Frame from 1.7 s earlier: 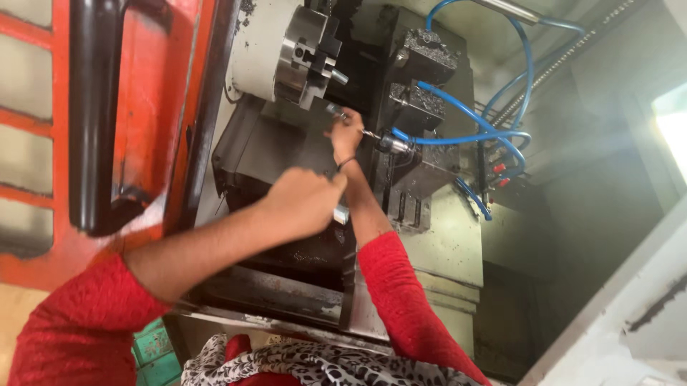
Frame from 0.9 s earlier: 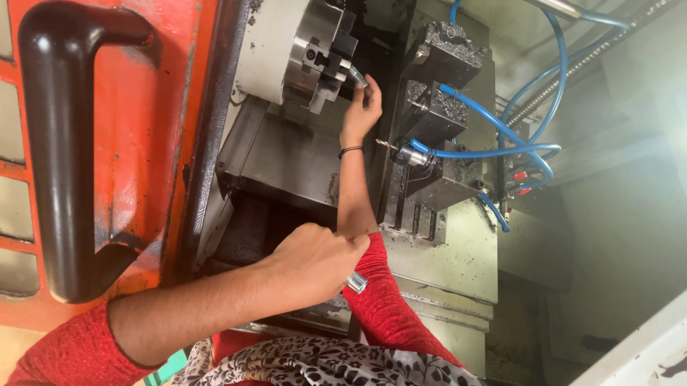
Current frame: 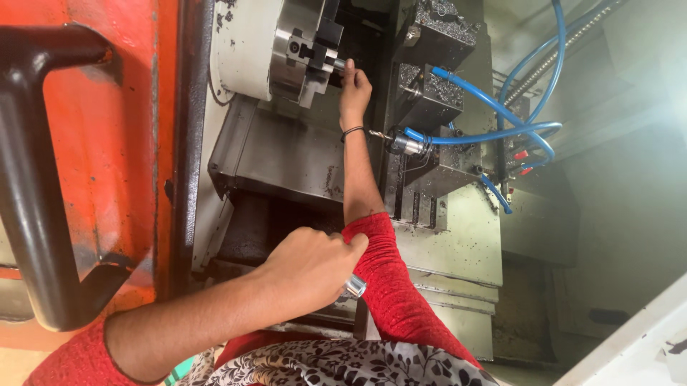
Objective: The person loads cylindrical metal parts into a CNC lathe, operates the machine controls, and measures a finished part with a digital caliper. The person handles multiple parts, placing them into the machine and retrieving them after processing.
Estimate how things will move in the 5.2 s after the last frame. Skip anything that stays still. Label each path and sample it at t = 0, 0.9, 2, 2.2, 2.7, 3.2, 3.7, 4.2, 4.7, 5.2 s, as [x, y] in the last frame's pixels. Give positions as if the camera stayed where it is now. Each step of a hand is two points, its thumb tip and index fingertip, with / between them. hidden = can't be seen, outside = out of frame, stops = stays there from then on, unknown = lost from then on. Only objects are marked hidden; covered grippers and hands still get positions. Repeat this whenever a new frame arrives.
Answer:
silver metal sleeve: hidden hidden [647, 352] [633, 343] [415, 357] [368, 363] [327, 368] stops
silver metal sleeve: [354, 286] [354, 291] [286, 372] outside outside outside outside outside outside outside
silver metal sleeve: hidden hidden [270, 381] outside outside outside outside outside outside outside
left hand: [332, 276]/[344, 246] [333, 277]/[345, 253] [295, 382]/[292, 362] outside outside outside outside outside outside outside
right hand: [350, 61]/[343, 70] [340, 68]/[346, 54] outside outside outside outside outside outside outside outside

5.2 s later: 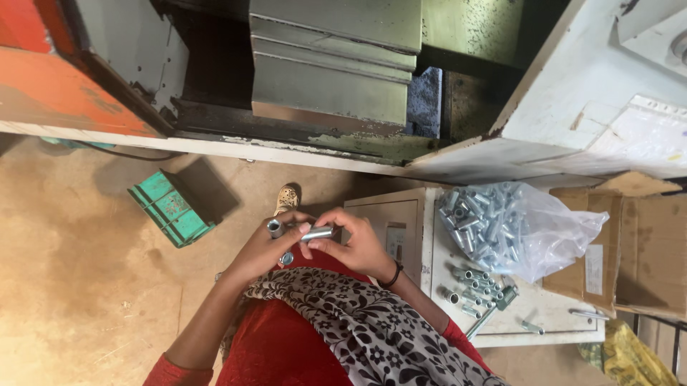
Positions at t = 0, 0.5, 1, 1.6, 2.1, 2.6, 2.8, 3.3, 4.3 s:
silver metal sleeve: [318, 233] [311, 213] [299, 158] [288, 10] outside outside outside outside outside
silver metal sleeve: [276, 226] [255, 202] [227, 156] outside outside outside outside outside hidden
silver metal sleeve: [284, 258] [255, 235] [220, 205] [143, 43] hidden hidden hidden hidden hidden
left hand: [305, 226]/[312, 226] [268, 205]/[269, 212] [227, 159]/[248, 163] outside outside outside outside outside outside
right hand: [313, 245]/[316, 226] [307, 223]/[314, 207] [301, 165]/[301, 152] [293, 21]/outside outside outside outside outside outside

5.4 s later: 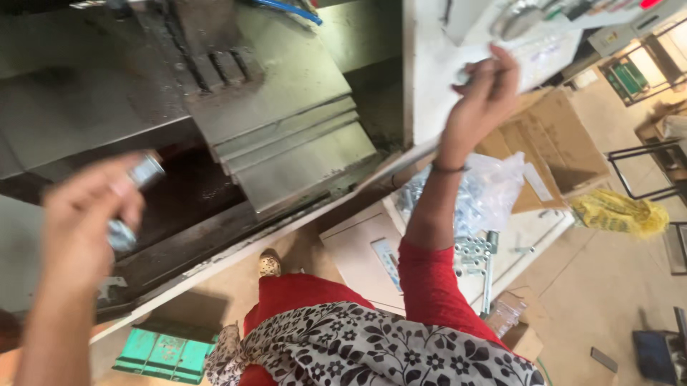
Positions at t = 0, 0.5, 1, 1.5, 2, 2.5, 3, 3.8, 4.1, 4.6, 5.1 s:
silver metal sleeve: [464, 77] [498, 106] [440, 203] [477, 242] hidden hidden hidden hidden hidden hidden hidden
silver metal sleeve: [143, 172] [287, 315] [349, 328] [373, 334] [369, 341] [327, 379] outside outside outside outside [72, 171]
silver metal sleeve: [120, 236] [252, 354] [302, 365] [315, 366] [316, 368] [304, 365] outside outside [236, 379] [216, 358] [30, 150]
left hand: [131, 181]/[145, 160] [249, 311]/[268, 302] [302, 323]/[317, 315] [319, 325]/[334, 317] [319, 327]/[334, 316] [306, 322]/[307, 317] [274, 359]/[276, 350] [262, 367]/[264, 352] [213, 369]/[238, 352] [198, 353]/[201, 336] [32, 173]/[15, 143]
right hand: [488, 65]/[491, 48] [504, 73]/[533, 42] [426, 204]/[426, 174] [474, 242]/[474, 235] [458, 259]/[465, 251] [403, 257]/[398, 236] [287, 366]/[269, 349] [289, 357]/[275, 343] [291, 338]/[282, 327] [281, 306]/[273, 298] [166, 138]/[148, 111]

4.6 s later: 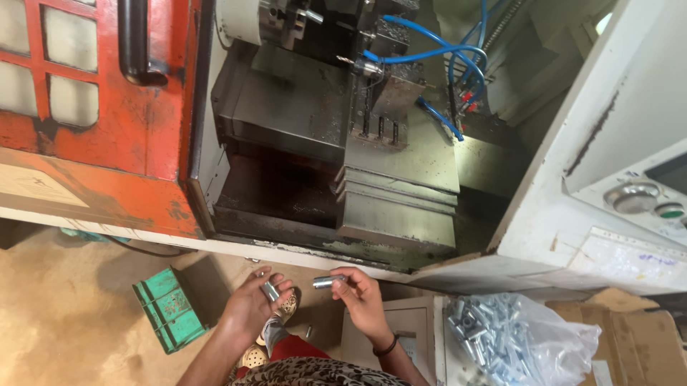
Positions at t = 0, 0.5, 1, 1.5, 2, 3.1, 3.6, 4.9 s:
silver metal sleeve: [313, 16] [313, 16] [313, 16] [318, 5] [309, 6] [308, 6] [317, 31] [462, 246]
silver metal sleeve: [328, 281] [344, 108] [323, 54] [336, 12] [318, 12] [315, 12] outside hidden
silver metal sleeve: [269, 289] [308, 105] hidden hidden hidden hidden [309, 46] [329, 248]
left hand: [266, 274]/[270, 270] [301, 113]/[306, 99] [285, 74]/[284, 77] [291, 62]/[293, 60] [292, 67]/[294, 64] [298, 79]/[300, 74] [303, 46]/[299, 47] [333, 253]/[335, 242]
right hand: [335, 283]/[332, 276] [352, 137]/[354, 121] [327, 68]/[328, 67] [344, 35]/[345, 32] [328, 33]/[331, 28] [320, 36]/[322, 29] [319, 80]/[324, 66] [426, 281]/[425, 255]

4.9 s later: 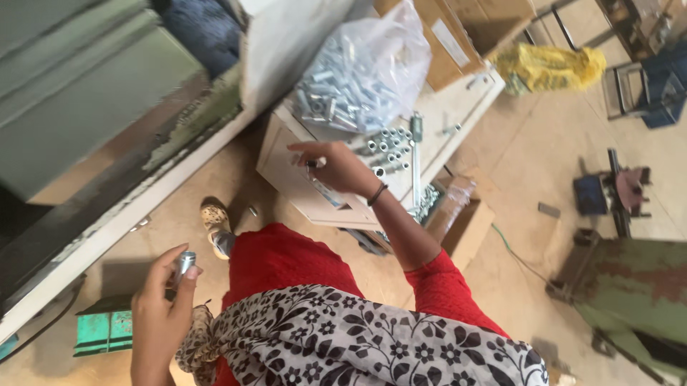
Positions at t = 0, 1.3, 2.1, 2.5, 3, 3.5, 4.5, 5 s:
silver metal sleeve: [185, 266] [131, 335] outside outside outside outside outside hidden
left hand: [195, 268]/[184, 248] [210, 275]/[198, 249] [166, 315]/[140, 311] [167, 315]/[146, 308] [155, 316]/[140, 306] [82, 324]/[76, 306] outside outside
right hand: [312, 172]/[288, 148] [228, 261]/[209, 247] [178, 306]/[159, 293] [181, 303]/[162, 293] [173, 301]/[155, 289] [124, 289]/[100, 277] outside outside

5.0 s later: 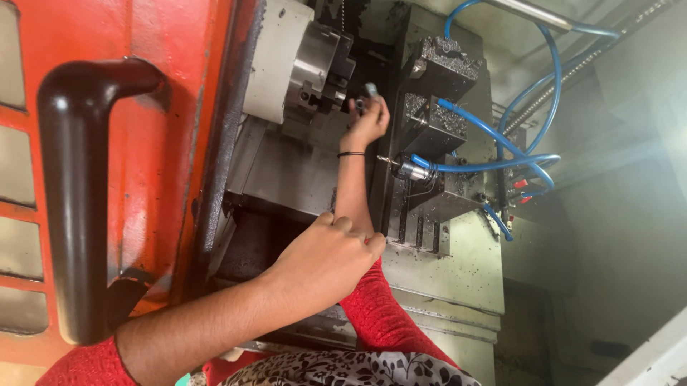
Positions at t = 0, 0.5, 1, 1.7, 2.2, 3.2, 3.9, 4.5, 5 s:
silver metal sleeve: [357, 105] [347, 115] hidden hidden hidden hidden outside outside outside
silver metal sleeve: [371, 91] [351, 94] [346, 93] [350, 96] [360, 119] hidden hidden hidden hidden
left hand: [348, 262]/[359, 249] [348, 265]/[360, 250] [349, 266]/[361, 249] [349, 271]/[361, 254] [346, 222]/[349, 211] outside outside outside outside
right hand: [376, 100]/[377, 97] [357, 96]/[359, 88] [352, 92]/[347, 107] [349, 100]/[351, 95] [348, 174]/[340, 166] [647, 381]/outside outside outside outside

